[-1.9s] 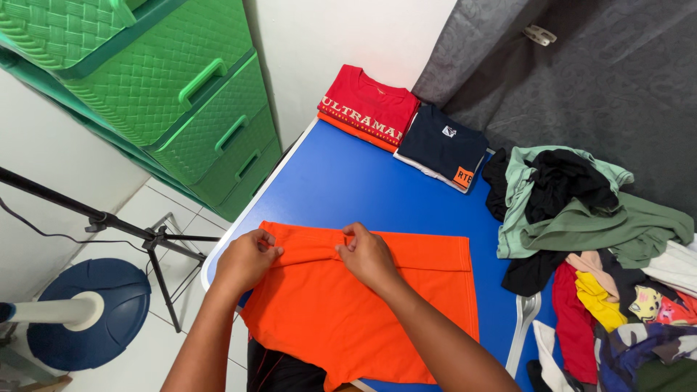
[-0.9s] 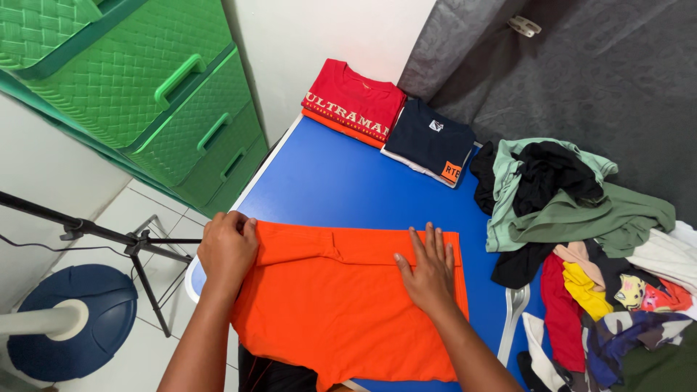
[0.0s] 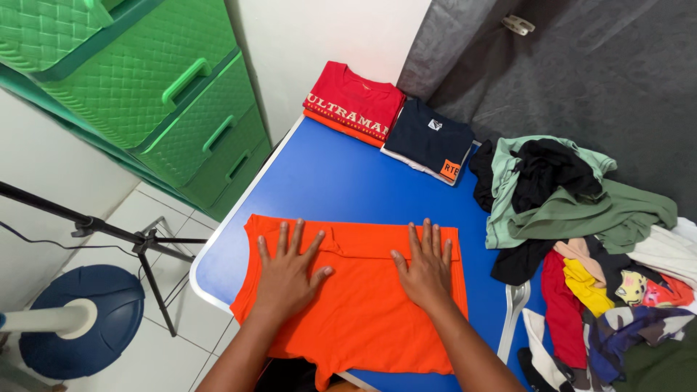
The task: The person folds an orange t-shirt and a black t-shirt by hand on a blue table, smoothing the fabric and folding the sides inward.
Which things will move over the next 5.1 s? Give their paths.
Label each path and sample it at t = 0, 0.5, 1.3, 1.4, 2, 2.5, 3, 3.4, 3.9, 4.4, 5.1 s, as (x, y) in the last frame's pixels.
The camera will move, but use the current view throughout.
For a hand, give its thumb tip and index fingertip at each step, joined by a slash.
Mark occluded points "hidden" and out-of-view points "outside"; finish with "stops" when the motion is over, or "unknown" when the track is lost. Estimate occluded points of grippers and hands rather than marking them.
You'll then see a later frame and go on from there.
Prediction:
orange t-shirt: (351, 296) (348, 292) (349, 282) (348, 280) (350, 280) (349, 280) (350, 276) (345, 259) (341, 260) (343, 254) (342, 254)
left hand: (331, 268)/(318, 230) (308, 240)/(275, 213) (308, 240)/(276, 207) (321, 250)/(294, 212) (351, 266)/(342, 230) (336, 273)/(321, 235) (338, 281)/(319, 241) (335, 259)/(315, 222) (325, 337)/(326, 303) (325, 321)/(326, 308) (296, 314)/(295, 306)

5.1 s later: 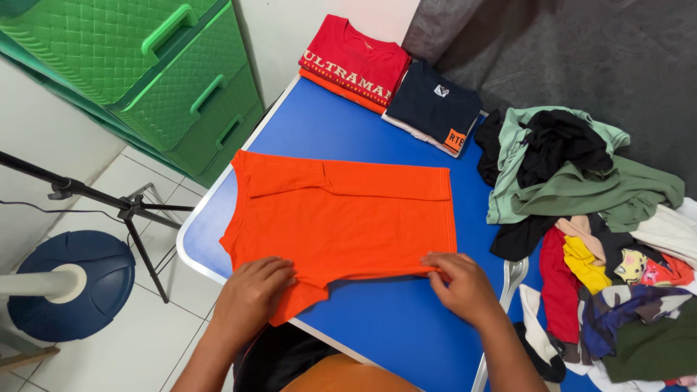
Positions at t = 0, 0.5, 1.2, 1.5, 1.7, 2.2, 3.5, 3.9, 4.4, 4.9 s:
orange t-shirt: (340, 222) (342, 207) stops
left hand: (291, 282)/(290, 274) (289, 211)/(281, 209) (263, 210)/(261, 206) (264, 204)/(261, 197) (259, 204)/(256, 196) (277, 212)/(269, 196) (309, 245)/(285, 222) (289, 239)/(274, 225) (255, 221)/(254, 204) (247, 228)/(262, 215)
right hand: (432, 273)/(428, 261) (431, 231)/(436, 224) (432, 221)/(439, 209) (435, 215)/(439, 207) (441, 215)/(440, 208) (439, 215)/(442, 203) (402, 238)/(415, 205) (391, 238)/(399, 204) (324, 235)/(314, 217) (325, 238)/(314, 230)

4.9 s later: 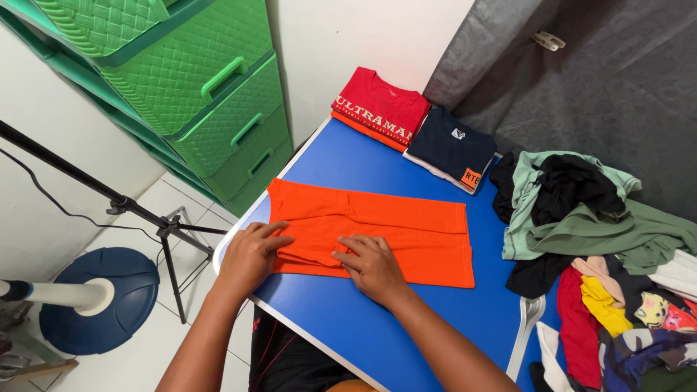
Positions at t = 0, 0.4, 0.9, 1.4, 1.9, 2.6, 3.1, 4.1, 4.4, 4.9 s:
left hand: (275, 250)/(290, 239) (277, 246)/(282, 237) (310, 262)/(309, 236) (343, 249)/(318, 215) (341, 247)/(321, 209) (341, 247)/(320, 210) (345, 248)/(335, 223) (354, 239)/(349, 238) (356, 239)/(353, 233) (406, 290)/(398, 250)
right hand: (345, 264)/(335, 255) (351, 265)/(341, 250) (365, 264)/(363, 238) (398, 237)/(412, 210) (399, 243)/(414, 219) (399, 245)/(415, 220) (441, 257)/(441, 247) (451, 254)/(452, 250) (453, 253)/(453, 245) (412, 270)/(420, 239)

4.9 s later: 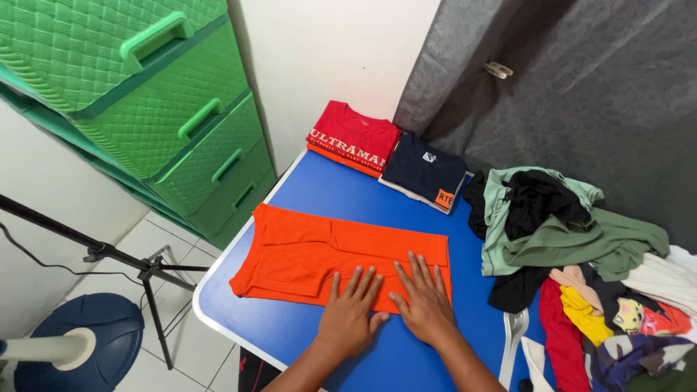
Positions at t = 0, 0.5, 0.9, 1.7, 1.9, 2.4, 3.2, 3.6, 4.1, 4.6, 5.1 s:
left hand: (387, 316)/(376, 275) (357, 274)/(357, 271) (364, 280)/(359, 271) (351, 266)/(346, 261) (367, 288)/(369, 269) (377, 308)/(372, 271) (336, 292)/(313, 258) (325, 276)/(324, 239) (315, 265)/(324, 236) (360, 270)/(356, 240) (353, 268)/(349, 237)
right hand: (392, 295)/(398, 262) (395, 283)/(399, 266) (398, 279)/(400, 274) (396, 281)/(394, 271) (387, 288)/(385, 269) (385, 289)/(382, 268) (384, 294)/(385, 269) (378, 322)/(384, 285) (357, 338)/(365, 301) (346, 342)/(354, 307) (354, 365)/(346, 330)

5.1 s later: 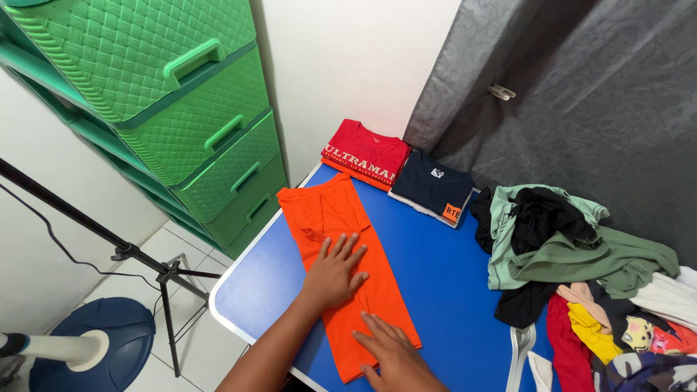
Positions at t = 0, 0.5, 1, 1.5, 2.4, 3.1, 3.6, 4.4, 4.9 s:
orange t-shirt: (348, 270) (348, 271) (350, 274) (349, 274) (347, 277) (341, 254) (341, 253) (339, 253) (338, 248)
left hand: (366, 276)/(363, 246) (355, 270)/(340, 240) (367, 288)/(361, 258) (367, 288)/(361, 258) (367, 306)/(364, 274) (323, 296)/(311, 284) (321, 291)/(309, 278) (314, 285)/(299, 263) (331, 291)/(323, 263)
right hand: (364, 371)/(357, 336) (383, 376)/(365, 351) (383, 374)/(371, 354) (390, 371)/(372, 354) (385, 356)/(371, 351) (347, 264)/(341, 259) (345, 255)/(338, 249) (330, 293)/(329, 262) (339, 282)/(332, 258)

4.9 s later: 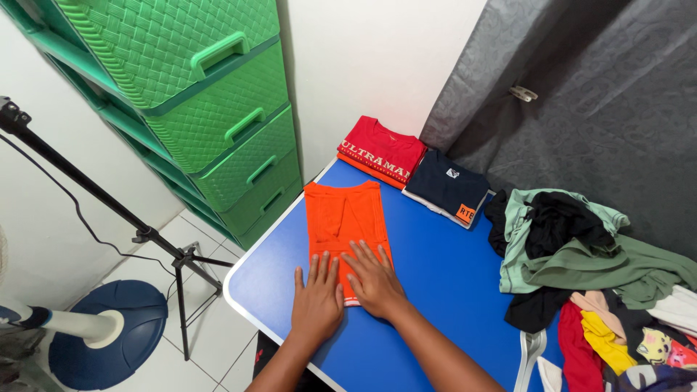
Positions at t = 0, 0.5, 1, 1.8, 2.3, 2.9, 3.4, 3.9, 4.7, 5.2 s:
left hand: (341, 286)/(334, 258) (345, 286)/(334, 259) (345, 287)/(334, 259) (345, 286)/(334, 259) (345, 287)/(335, 259) (346, 291)/(334, 260) (344, 293)/(321, 260) (321, 258)/(312, 256) (340, 279)/(341, 254) (312, 278)/(326, 268)
right hand: (349, 277)/(344, 253) (351, 275)/(347, 256) (352, 274)/(347, 255) (352, 275)/(347, 256) (352, 276)/(348, 257) (363, 284)/(367, 253) (383, 277)/(386, 250) (389, 252)/(390, 240) (380, 274)/(367, 262) (397, 267)/(382, 262)

